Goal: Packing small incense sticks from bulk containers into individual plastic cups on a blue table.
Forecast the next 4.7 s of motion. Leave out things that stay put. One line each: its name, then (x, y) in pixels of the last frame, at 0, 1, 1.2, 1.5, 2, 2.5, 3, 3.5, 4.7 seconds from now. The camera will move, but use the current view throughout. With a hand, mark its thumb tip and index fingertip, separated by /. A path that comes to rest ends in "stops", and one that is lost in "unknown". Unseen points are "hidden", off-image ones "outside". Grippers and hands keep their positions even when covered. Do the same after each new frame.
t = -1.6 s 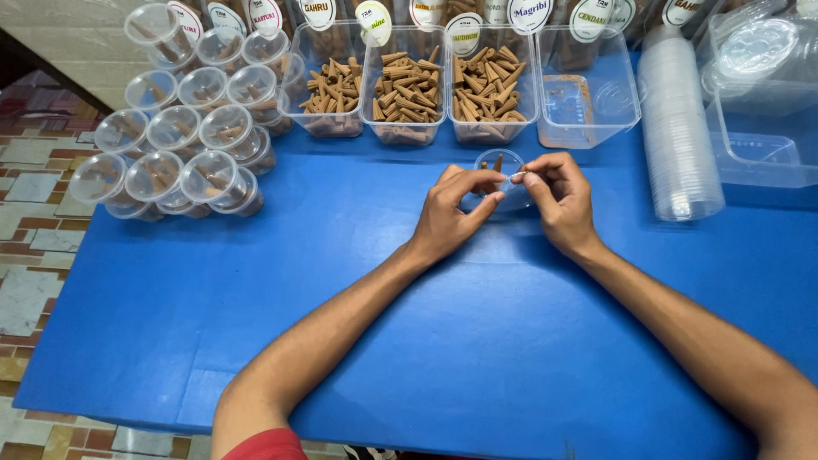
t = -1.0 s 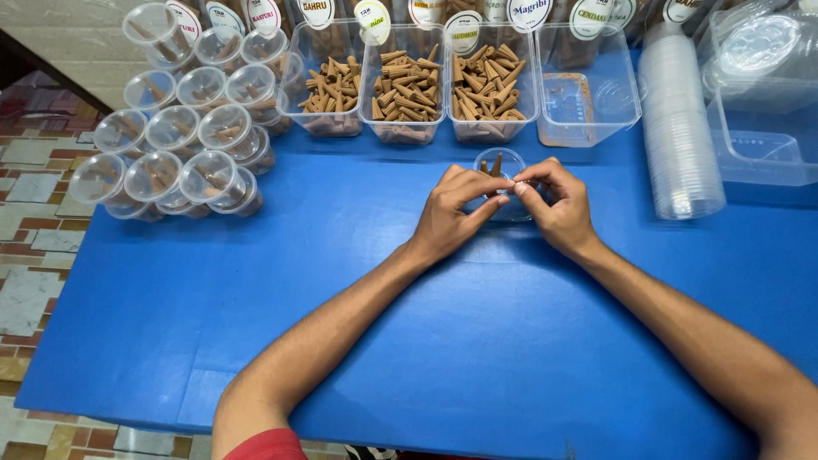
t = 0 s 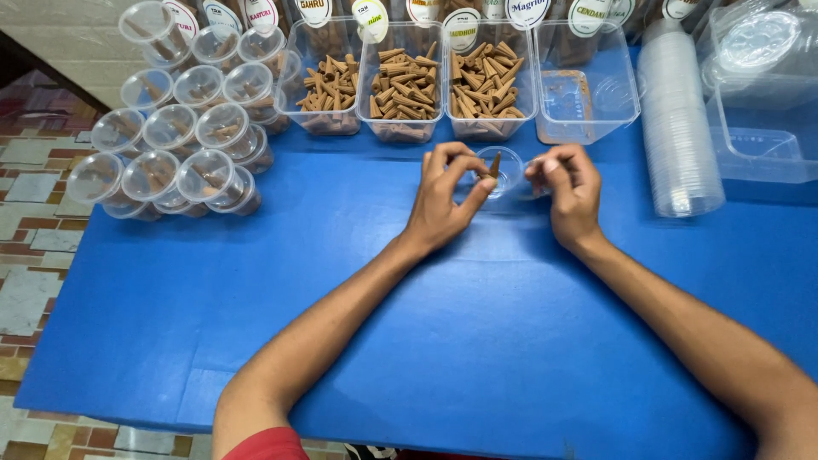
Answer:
round clear plastic lid: (527, 181) (501, 168) stops
left hand: (494, 184)/(489, 168) (499, 195)/(489, 144) (500, 194)/(490, 149) (498, 191)/(490, 160) (492, 192)/(489, 175) stops
right hand: (548, 158)/(541, 163) (509, 174)/(499, 157) (500, 181)/(493, 162) (503, 189)/(496, 172) (503, 193)/(505, 182) (502, 195)/(508, 187) (500, 196)/(508, 191) (513, 183)/(512, 147) (526, 164)/(517, 143)

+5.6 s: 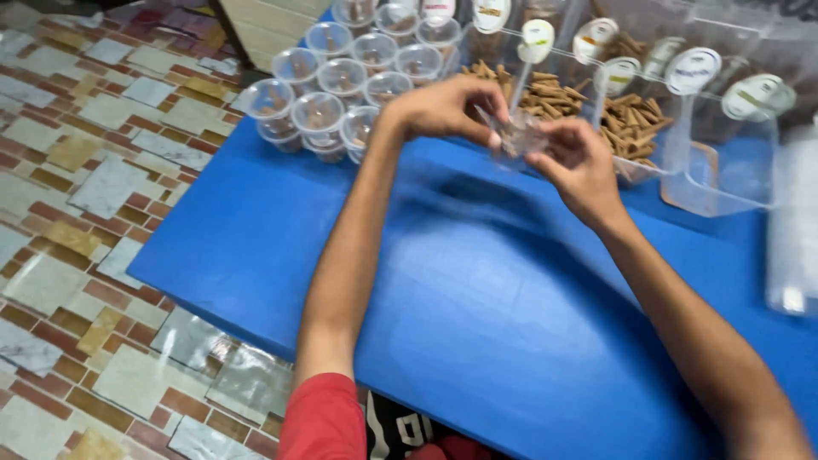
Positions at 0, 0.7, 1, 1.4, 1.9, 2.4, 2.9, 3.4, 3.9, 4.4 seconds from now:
small clear plastic cup with incense cones: (516, 141) outside outside outside outside outside (560, 161) (581, 222) stops
round clear plastic lid: (518, 129) outside outside outside outside outside (562, 155) (582, 217) stops
left hand: (498, 147)/(505, 124) (373, 32)/outside (383, 36)/(385, 1) (380, 38)/(385, 6) (378, 42)/(381, 8) (388, 5)/outside (555, 143)/(563, 122) (576, 207)/(584, 189) (578, 214)/(587, 198) (576, 244)/(583, 194)
right hand: (528, 157)/(542, 129) (395, 4)/outside (395, 9)/outside (388, 12)/outside (390, 15)/outside (420, 11)/outside (567, 179)/(579, 159) (597, 242)/(598, 221) (599, 234)/(598, 213) (600, 239)/(600, 204)

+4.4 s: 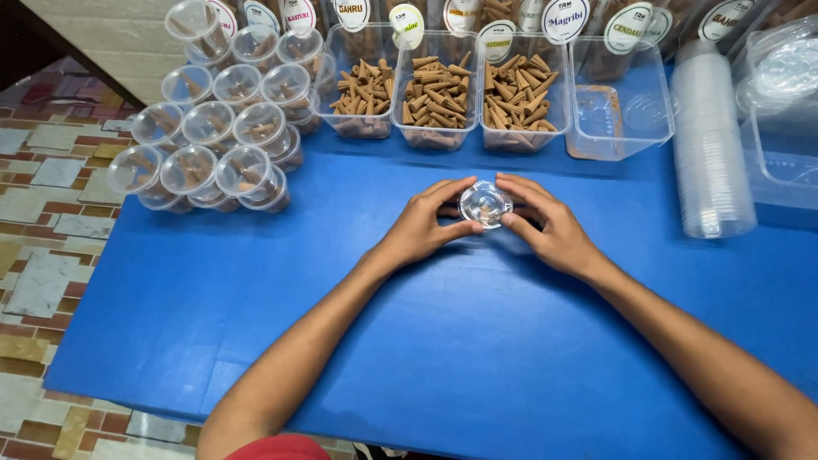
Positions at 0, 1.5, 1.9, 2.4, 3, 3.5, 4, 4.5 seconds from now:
small clear plastic cup with incense cones: (484, 210) (488, 211) (483, 214) (474, 213) (266, 70) (213, 27) (214, 33) (207, 37)
round clear plastic lid: (486, 204) (489, 205) (484, 208) (475, 206) (260, 53) (206, 13) (209, 22) (202, 23)
left hand: (482, 229)/(477, 176) (478, 227)/(479, 188) (470, 224)/(474, 196) (462, 215)/(467, 201) (272, 61)/(269, 46) (219, 65)/(224, 32) (229, 60)/(229, 48) (391, 108)/(393, 99)
right hand: (504, 217)/(496, 182) (502, 227)/(503, 183) (507, 218)/(503, 196) (503, 218)/(500, 197) (312, 66)/(308, 41) (248, 24)/(240, 6) (255, 40)/(247, 18) (411, 105)/(401, 98)

